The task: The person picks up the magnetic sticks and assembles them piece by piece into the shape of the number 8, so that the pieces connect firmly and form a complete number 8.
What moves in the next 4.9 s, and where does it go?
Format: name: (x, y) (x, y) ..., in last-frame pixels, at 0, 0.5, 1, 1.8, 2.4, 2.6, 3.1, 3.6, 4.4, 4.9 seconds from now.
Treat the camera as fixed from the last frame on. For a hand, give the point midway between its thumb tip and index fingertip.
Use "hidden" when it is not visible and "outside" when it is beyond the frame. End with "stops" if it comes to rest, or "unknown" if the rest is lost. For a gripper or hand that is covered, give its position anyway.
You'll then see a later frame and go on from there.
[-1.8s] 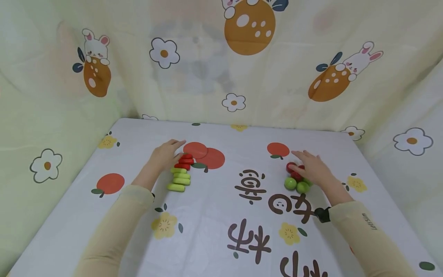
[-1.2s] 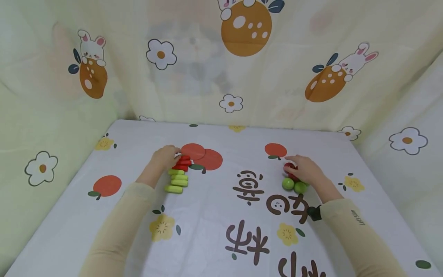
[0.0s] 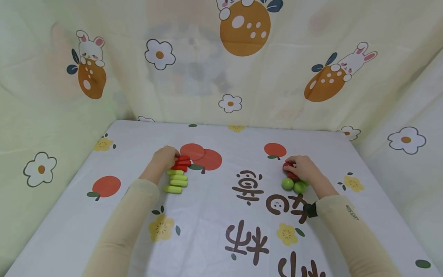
red magnetic stick: (183, 158) (185, 158) (191, 157) (204, 160) (214, 162) (217, 163) (222, 163) stops
red magnetic ball: (287, 167) (284, 165) (276, 165) (261, 164) (249, 164) (246, 164) (237, 163) (234, 163) stops
right hand: (290, 165) (286, 163) (279, 164) (266, 162) (255, 162) (251, 162) (243, 161) (240, 161) (240, 161) (244, 160)

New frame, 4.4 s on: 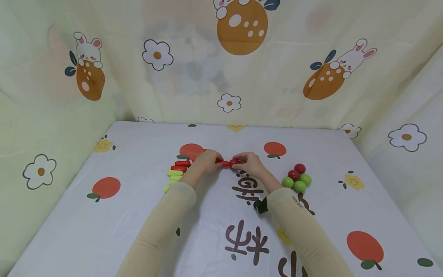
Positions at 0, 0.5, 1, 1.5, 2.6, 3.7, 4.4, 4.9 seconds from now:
red magnetic stick: (224, 164) (221, 163) (216, 165) (212, 171) (222, 170) (228, 166) stops
red magnetic ball: (234, 163) (231, 163) (222, 162) (220, 161) (215, 159) hidden hidden hidden
right hand: (240, 161) (243, 160) (251, 157) (263, 155) (291, 156) (304, 161) (302, 163) (298, 160)

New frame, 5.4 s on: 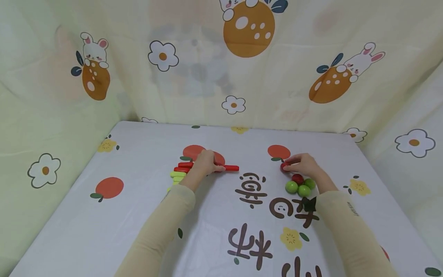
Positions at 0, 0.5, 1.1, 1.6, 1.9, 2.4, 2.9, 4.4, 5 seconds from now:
red magnetic ball: (285, 167) (270, 170) (252, 171) (245, 170) (244, 168) stops
left hand: (228, 167) (228, 167) (228, 168) (228, 167) (229, 167) (230, 167) (230, 166) (203, 156) (194, 162)
right hand: (290, 164) (275, 167) (258, 169) (250, 167) stops

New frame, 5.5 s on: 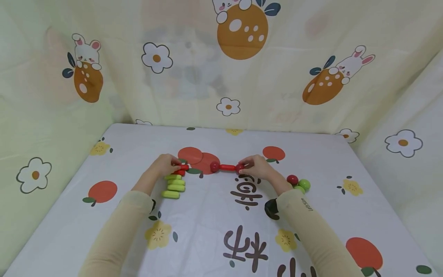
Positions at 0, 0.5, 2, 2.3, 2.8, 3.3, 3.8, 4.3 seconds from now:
red magnetic stick: (183, 167) (183, 165) (200, 173) (202, 174) (209, 179) (214, 178) (214, 178) (215, 175)
left hand: (190, 165) (190, 164) (208, 172) (210, 174) (217, 178) (221, 177) (221, 172) (222, 167)

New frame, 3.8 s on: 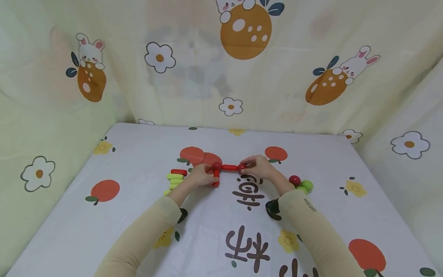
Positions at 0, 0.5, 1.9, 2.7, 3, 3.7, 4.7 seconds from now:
left hand: (223, 172) (224, 168) (227, 163) stops
right hand: (247, 166) (248, 163) (256, 159) (280, 163) (290, 168) (296, 173) (296, 175)

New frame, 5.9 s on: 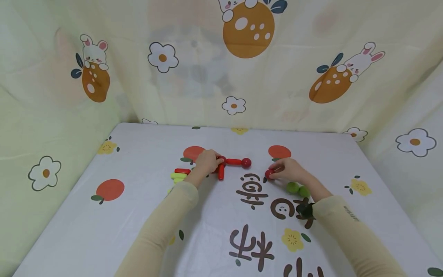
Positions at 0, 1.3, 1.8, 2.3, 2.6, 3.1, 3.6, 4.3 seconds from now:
red magnetic ball: (270, 174) (231, 186) (224, 184) (222, 183) stops
right hand: (275, 171) (238, 182) (232, 180) (229, 180) (229, 180) (228, 180) (231, 178) (248, 159)

